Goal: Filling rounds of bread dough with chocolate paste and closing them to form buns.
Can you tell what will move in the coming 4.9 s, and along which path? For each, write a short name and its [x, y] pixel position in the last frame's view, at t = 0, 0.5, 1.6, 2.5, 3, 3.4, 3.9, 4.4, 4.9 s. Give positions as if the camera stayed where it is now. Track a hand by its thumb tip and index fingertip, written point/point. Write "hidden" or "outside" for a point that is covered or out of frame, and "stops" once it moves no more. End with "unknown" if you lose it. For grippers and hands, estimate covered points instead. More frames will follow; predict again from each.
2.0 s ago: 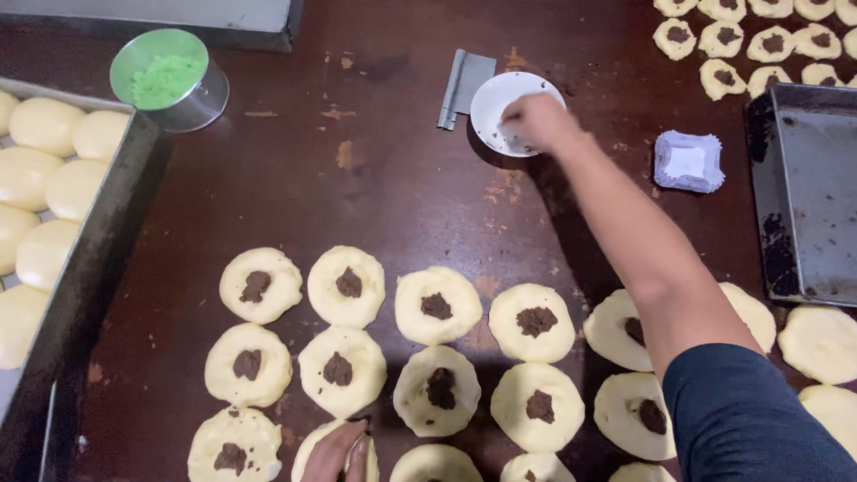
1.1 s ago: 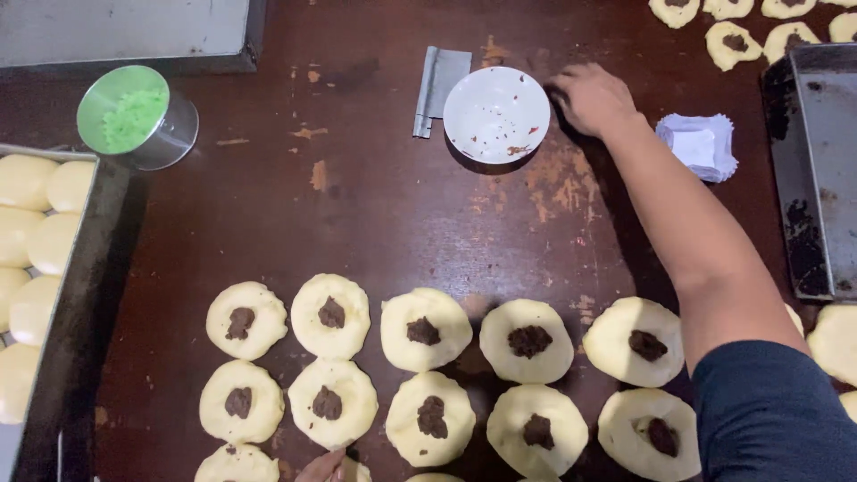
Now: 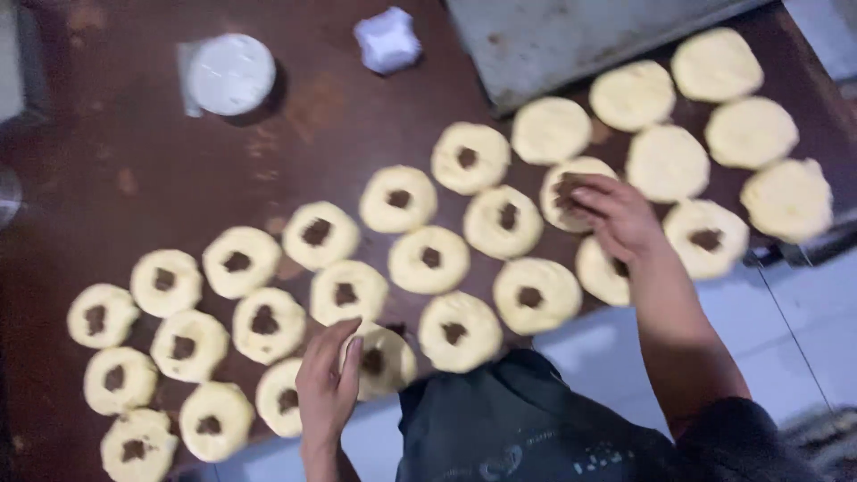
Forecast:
white bowl: [230, 74] [230, 74] [230, 74] [272, 64] [184, 138] [197, 129] [267, 106] [279, 90] [279, 90]
left hand: [357, 341]/[353, 323] [546, 330]/[542, 307] [532, 181]/[527, 160] [266, 93]/[265, 89] [177, 168]/[179, 158] [208, 158]/[213, 155] [270, 135]/[268, 128] [343, 258]/[325, 242] [390, 359]/[325, 362]
right hand: [582, 192]/[569, 177] [655, 205]/[637, 184] [601, 185]/[595, 172] [537, 229]/[535, 220] [438, 134]/[439, 123] [402, 66]/[406, 29] [468, 166]/[465, 147] [492, 221]/[485, 205] [464, 303]/[448, 290]

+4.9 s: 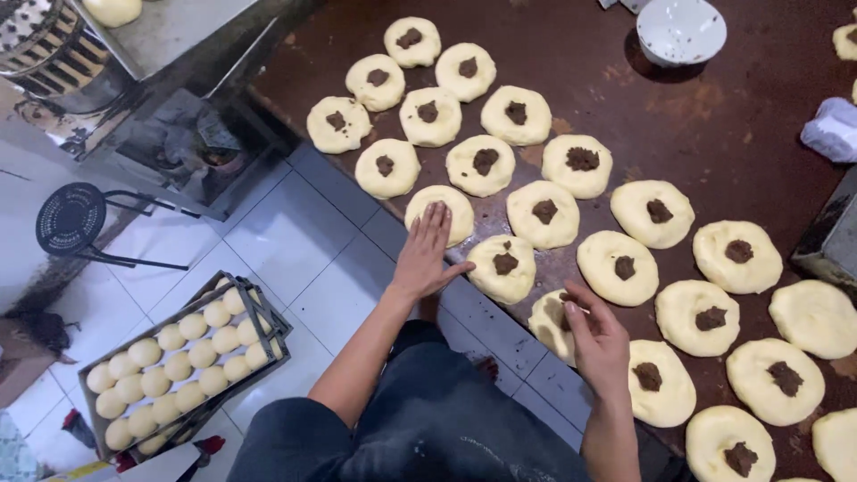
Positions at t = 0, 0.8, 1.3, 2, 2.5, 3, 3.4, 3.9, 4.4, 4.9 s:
dough round with chocolate filling: [337, 125] [337, 125] [346, 125] [356, 122] [332, 100] [317, 101] [330, 111] [335, 99] [333, 109] [332, 127]
left hand: [473, 265]/[443, 208] [339, 184]/[324, 119] [332, 161]/[349, 98] [335, 151]/[364, 99] [324, 118]/[347, 102] [349, 89]/[369, 121] [351, 116]/[372, 127] [349, 102]/[372, 118] [356, 116]/[372, 124] [352, 119]/[370, 132]
right hand: [570, 309]/[571, 288] [380, 218]/[390, 198] [337, 160]/[373, 104] [345, 158]/[400, 121] [337, 123]/[353, 116] [293, 96]/[310, 86] [301, 101]/[348, 68] [309, 90]/[339, 68] [316, 88]/[344, 79] [331, 97]/[349, 110]

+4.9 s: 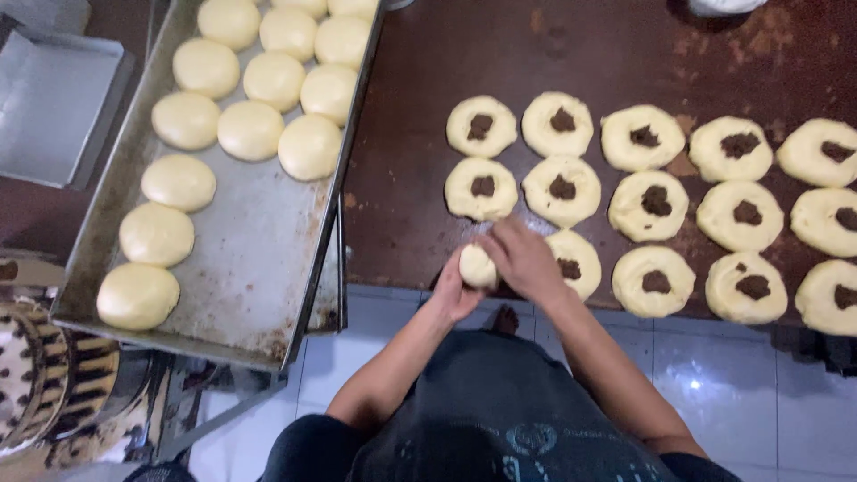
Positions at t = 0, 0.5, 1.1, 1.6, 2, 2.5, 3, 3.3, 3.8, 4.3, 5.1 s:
dough round with chocolate filling: [478, 265] [491, 244] [490, 250] [491, 251] [483, 240] [474, 236] [495, 234] [486, 255] [480, 248] [472, 245] [493, 258]
left hand: [464, 240]/[486, 240] [472, 226]/[491, 217] [471, 217]/[503, 222] [471, 223]/[504, 222] [456, 221]/[476, 201] [477, 224]/[475, 210] [482, 249]/[461, 209] [488, 259]/[488, 245] [451, 241]/[415, 199] [416, 231]/[390, 203] [506, 293]/[505, 236]
right hand: [481, 243]/[493, 241] [497, 215]/[506, 220] [490, 235]/[499, 226] [497, 245]/[501, 232] [491, 246]/[499, 224] [486, 241]/[497, 221] [508, 232]/[519, 201] [501, 247]/[501, 234] [492, 246]/[505, 214] [456, 274]/[469, 219] [538, 244]/[539, 211]

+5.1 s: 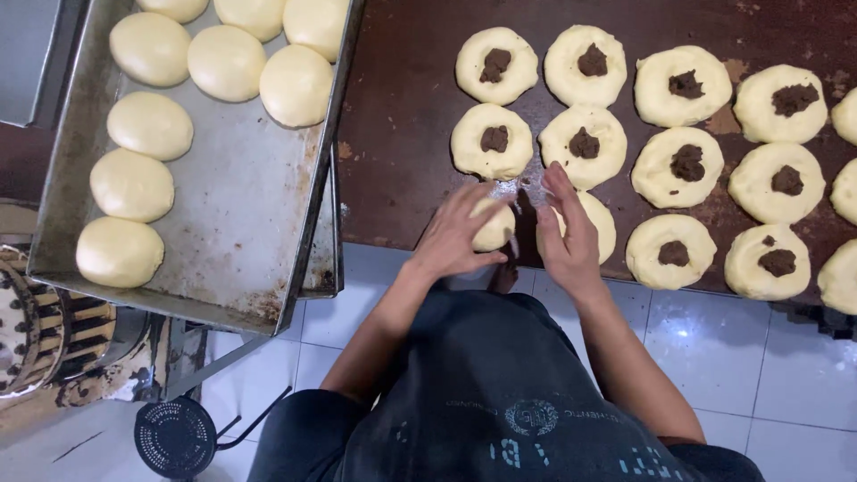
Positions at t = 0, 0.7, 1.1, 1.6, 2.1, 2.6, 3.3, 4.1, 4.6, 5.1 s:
dough round with chocolate filling: [491, 225] [470, 222] stops
dough round with chocolate filling: [491, 141] [490, 140] [486, 131] [497, 137] [473, 134] [454, 135] [447, 131] [455, 141] [455, 143] [465, 128]
left hand: [503, 261]/[506, 201] [473, 191]/[467, 96] [472, 175]/[482, 97] [485, 168]/[491, 108] [470, 145]/[467, 131] [437, 120]/[474, 130] [439, 119]/[453, 105] [425, 112]/[470, 119] [432, 116]/[462, 115] [457, 119]/[472, 108]
right hand: [541, 212]/[546, 174] [510, 173]/[521, 123] [495, 179]/[519, 105] [501, 179]/[524, 115] [486, 148]/[483, 132] [445, 174]/[461, 113] [446, 164]/[475, 101] [475, 138]/[477, 126] [467, 142]/[470, 124] [480, 134]/[503, 99]

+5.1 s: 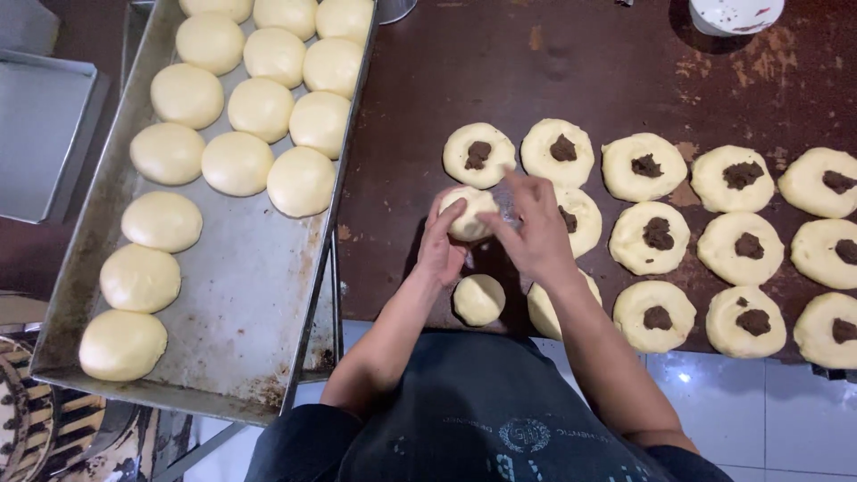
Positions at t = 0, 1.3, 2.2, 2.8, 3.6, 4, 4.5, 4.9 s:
dough round with chocolate filling: [467, 213] [467, 208] [466, 218] [489, 228] [468, 229] [475, 224] [488, 227] [480, 235]
left hand: [457, 201]/[469, 188] [462, 192]/[469, 176] [452, 199]/[465, 189] [467, 226]/[446, 194] [426, 208]/[401, 180] [414, 202]/[399, 184] [505, 243]/[491, 201] [484, 234]/[448, 177]
right hand: [481, 216]/[498, 183] [474, 212]/[481, 200] [467, 228]/[474, 208] [513, 215]/[508, 203] [452, 250]/[456, 207] [447, 249]/[444, 220] [507, 214]/[508, 197] [505, 208]/[511, 184]

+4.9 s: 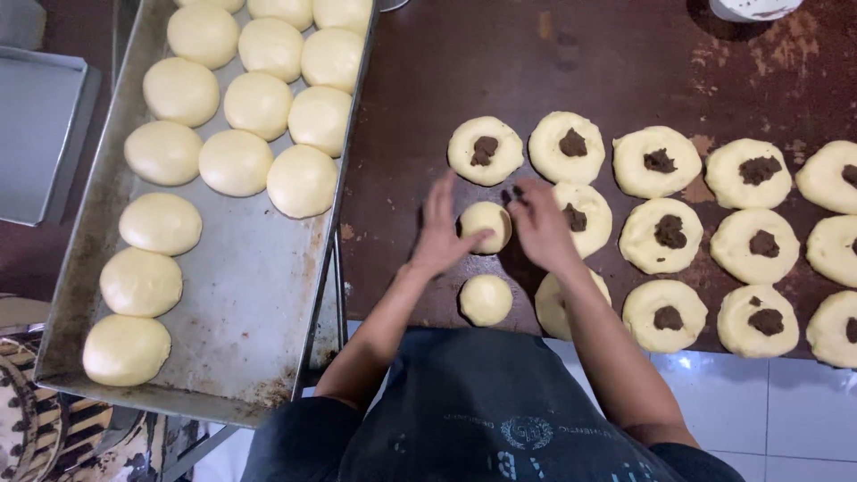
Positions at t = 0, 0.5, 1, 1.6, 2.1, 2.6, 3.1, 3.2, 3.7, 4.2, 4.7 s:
dough round with chocolate filling: [485, 150] [481, 149] [480, 133] [484, 187] [469, 228] [468, 215] [472, 220] [478, 223] [482, 204] stops
left hand: [490, 229]/[454, 171] [475, 194]/[460, 113] [481, 160]/[480, 117] [457, 146]/[506, 168] [441, 192]/[490, 200] [427, 184]/[480, 170] [453, 192]/[470, 165] [445, 186]/[484, 179] [451, 172]/[476, 157] [463, 191]/[481, 162] [461, 179]/[475, 172]
right hand: [512, 204]/[519, 178] [494, 198]/[505, 109] [487, 158]/[500, 117] [496, 196]/[503, 169] [482, 216]/[483, 201] [477, 217]/[484, 195] [483, 217]/[488, 204] [488, 214]/[488, 202] [492, 203]/[499, 188] [497, 202]/[504, 185] [485, 198]/[494, 185]

